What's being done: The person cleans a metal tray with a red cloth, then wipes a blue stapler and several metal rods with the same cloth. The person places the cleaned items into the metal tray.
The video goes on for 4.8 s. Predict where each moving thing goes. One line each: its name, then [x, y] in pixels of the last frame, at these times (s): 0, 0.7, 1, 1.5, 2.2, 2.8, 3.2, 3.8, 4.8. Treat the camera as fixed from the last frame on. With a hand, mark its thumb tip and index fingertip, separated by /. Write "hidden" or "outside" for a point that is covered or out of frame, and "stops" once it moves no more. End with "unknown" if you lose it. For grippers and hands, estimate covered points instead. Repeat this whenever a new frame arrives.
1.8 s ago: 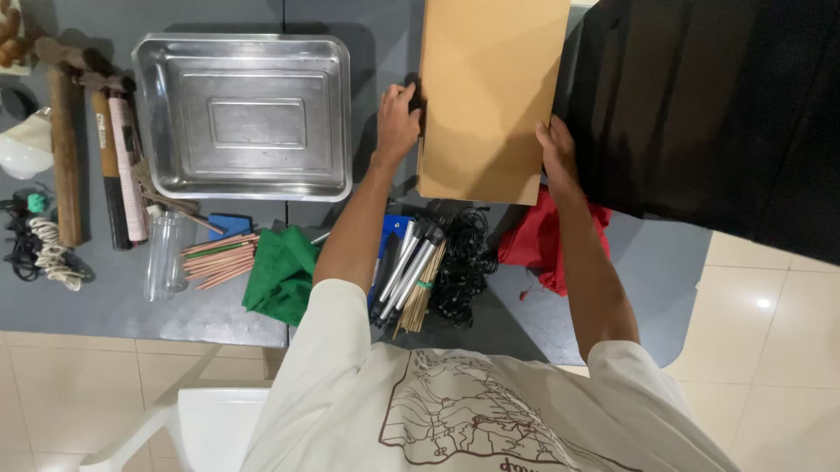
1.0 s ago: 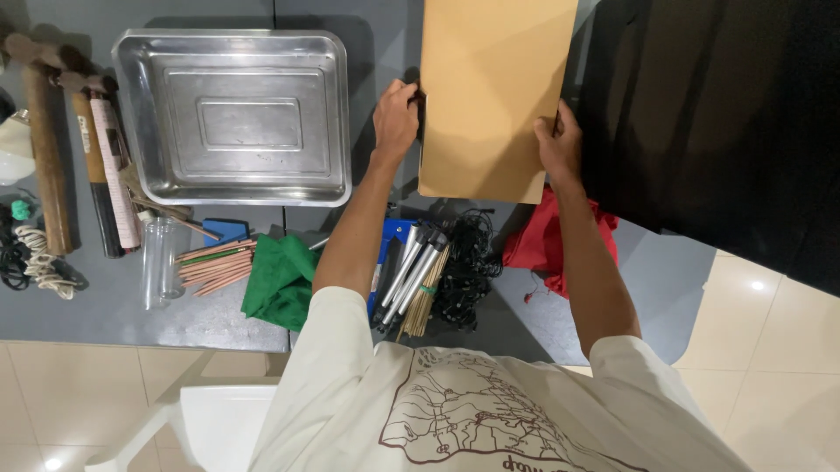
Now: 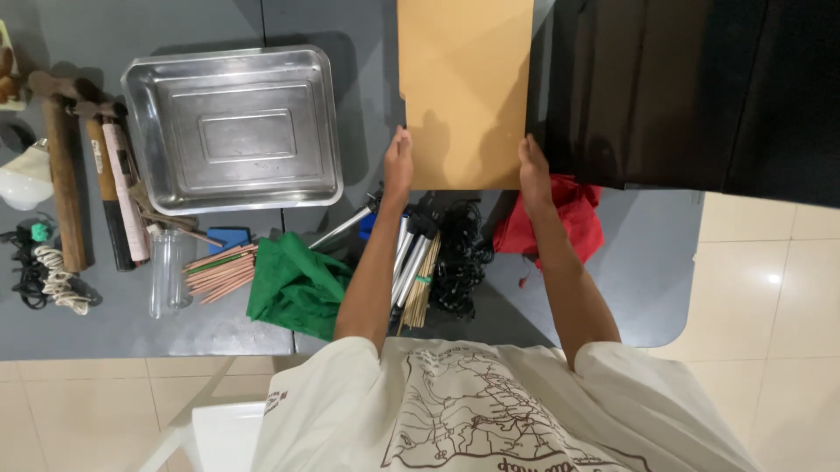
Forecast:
stack of tan folders: [466, 89] [456, 109] [457, 108] [453, 83] [456, 73] [460, 69] [460, 70] [459, 67] [459, 75]
left hand: [406, 132]/[401, 126] [402, 136]/[412, 137] [414, 133]/[422, 135] [427, 178]/[394, 134] [414, 177]/[403, 153] [407, 161]/[405, 151] [410, 166]/[405, 150] [412, 167]/[405, 148] [414, 166]/[397, 137]
right hand: [525, 141]/[525, 134] [531, 145]/[527, 168] [524, 143]/[498, 143] [492, 186]/[522, 137] [493, 171]/[516, 143] [495, 169]/[518, 145] [489, 170]/[517, 141] [502, 168]/[520, 140] [496, 175]/[521, 136]

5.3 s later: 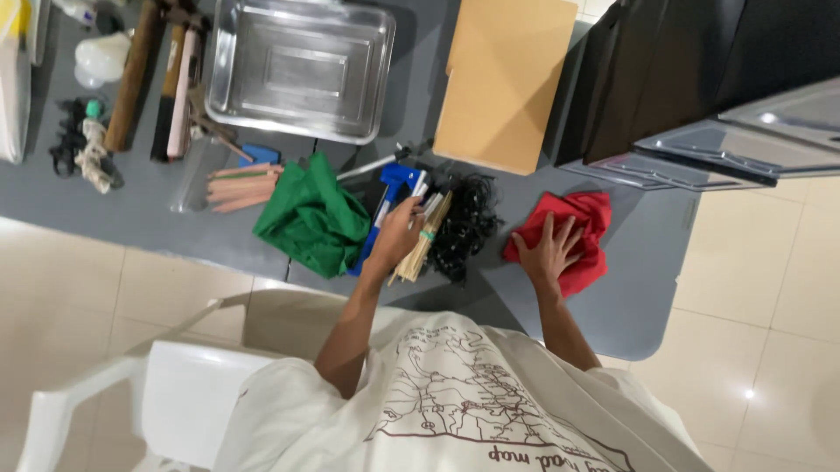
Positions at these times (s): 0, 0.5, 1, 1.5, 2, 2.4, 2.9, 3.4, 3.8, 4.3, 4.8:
red cloth: [564, 240] [572, 257] [492, 267] [515, 271] [467, 273] [459, 273] [458, 277] [451, 274] [447, 279] [391, 303] [391, 303]
green cloth: [312, 215] [312, 215] [312, 215] [312, 215] [306, 201] [304, 206] [295, 231] [292, 238] [294, 238] [270, 190] [318, 194]
left hand: [421, 216]/[420, 199] [407, 246]/[406, 233] [398, 287]/[396, 276] [361, 274]/[362, 262] [314, 224]/[298, 209] [342, 218]/[325, 175] [287, 239]/[288, 223] [272, 246]/[269, 239] [244, 221]/[235, 188] [237, 153]/[228, 143] [304, 184]/[314, 163]
right hand: [513, 238]/[549, 212] [532, 258]/[569, 241] [502, 278]/[509, 260] [503, 265]/[535, 247] [472, 273]/[493, 253] [467, 277]/[489, 257] [471, 276]/[494, 258] [472, 271]/[495, 254] [471, 269]/[496, 255] [472, 231]/[508, 220] [297, 200]/[316, 157]

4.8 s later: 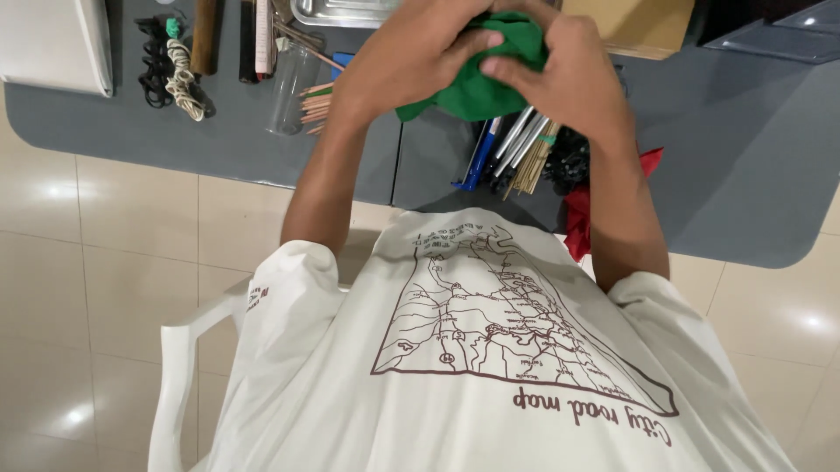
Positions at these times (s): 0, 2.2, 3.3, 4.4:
green cloth: [479, 72] [518, 17] [395, 140] [415, 137]
right hand: [479, 67]/[499, 6] [566, 39]/[570, 33] [431, 116]/[438, 106] [443, 142]/[460, 114]

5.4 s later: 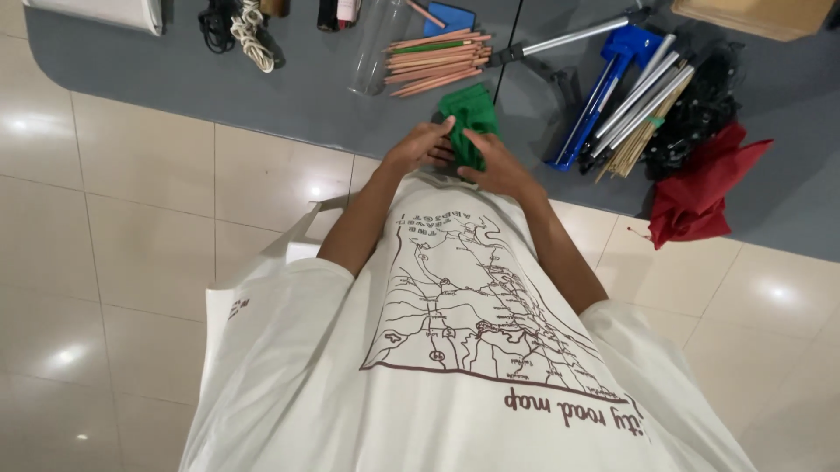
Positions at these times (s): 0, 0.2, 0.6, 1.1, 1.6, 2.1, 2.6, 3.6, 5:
red cloth: [702, 186] [702, 186] [702, 186] [702, 186] [702, 186] [702, 186] [702, 186] [711, 100] [739, 99]
green cloth: [471, 125] [466, 135] [466, 137] [379, 73] [265, 62] [262, 62] [263, 61] [260, 51] [260, 51]
black cable bundle: [696, 111] [696, 111] [696, 111] [696, 111] [696, 111] [696, 111] [696, 111] [671, 77] [683, 102]
left hand: [450, 119]/[455, 140] [453, 131]/[447, 139] [451, 123]/[455, 131] [388, 93]/[366, 49] [266, 86]/[246, 58] [252, 89]/[241, 59] [249, 87]/[219, 64] [586, 121]/[584, 104] [501, 6]/[499, 5]
right hand: [462, 173]/[466, 131] [493, 151]/[501, 132] [477, 157]/[478, 145] [429, 118]/[432, 102] [448, 133]/[457, 119] [459, 141]/[464, 130] [707, 141]/[714, 136] [683, 129]/[713, 100] [712, 121]/[722, 112]

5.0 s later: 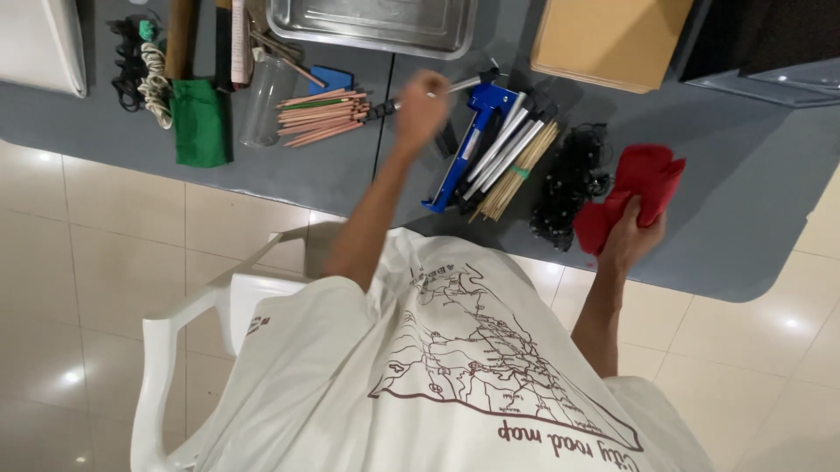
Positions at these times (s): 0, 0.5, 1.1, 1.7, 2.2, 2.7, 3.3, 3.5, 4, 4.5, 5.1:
red cloth: [633, 194] [589, 168] [551, 167] [546, 68] [396, 36] [467, 65] [504, 64] [417, 58] [357, 159] [504, 118] [387, 133]
metal tray: [371, 20] [371, 20] outside [403, 6] [444, 80] [451, 102] [399, 91] [401, 98] [371, 84] [345, 86] [324, 73]
left hand: [445, 88]/[445, 87] [315, 7]/outside outside [315, 0]/[318, 8] [337, 89]/[333, 55] [352, 101]/[350, 64] [298, 100]/[293, 61] [303, 106]/[300, 66] [295, 103]/[283, 48] [284, 121]/[271, 70] [233, 83]/[244, 58]
right hand: [635, 197]/[645, 189] [588, 184]/[604, 184] [562, 178]/[579, 174] [569, 82]/[590, 62] [385, 54]/[408, 13] [462, 55]/[489, 24] [488, 53]/[522, 23] [407, 54]/[433, 15] [357, 176]/[334, 162] [491, 99]/[492, 80] [357, 188]/[331, 142]

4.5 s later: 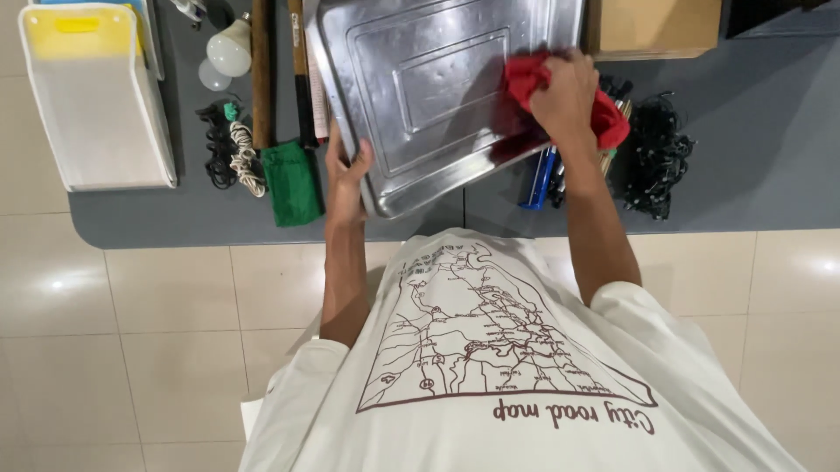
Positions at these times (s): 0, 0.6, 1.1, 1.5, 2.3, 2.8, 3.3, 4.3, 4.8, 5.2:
red cloth: [564, 100] [468, 134] [525, 138] [549, 135] [604, 130] [482, 72] [452, 83] [493, 70] [639, 48] [761, 52]
metal tray: [446, 89] [421, 84] [393, 83] [459, 58] [448, 48] [452, 76] [431, 98] [486, 124] [472, 135] [509, 87]
left hand: [377, 144]/[352, 106] [329, 121]/[328, 102] [250, 100]/[266, 72] [343, 128]/[380, 109] [375, 121]/[378, 94] [406, 170]/[400, 137] [390, 189]/[380, 155] [431, 193]/[410, 138] [387, 201]/[369, 137] [321, 138]/[261, 43]
right hand: [540, 91]/[537, 74] [442, 195]/[413, 157] [494, 166]/[490, 149] [476, 160]/[488, 146] [642, 106]/[629, 102] [452, 102]/[454, 48] [426, 113]/[424, 63] [463, 85]/[463, 47] [664, 16]/outside [715, 37]/[743, 3]

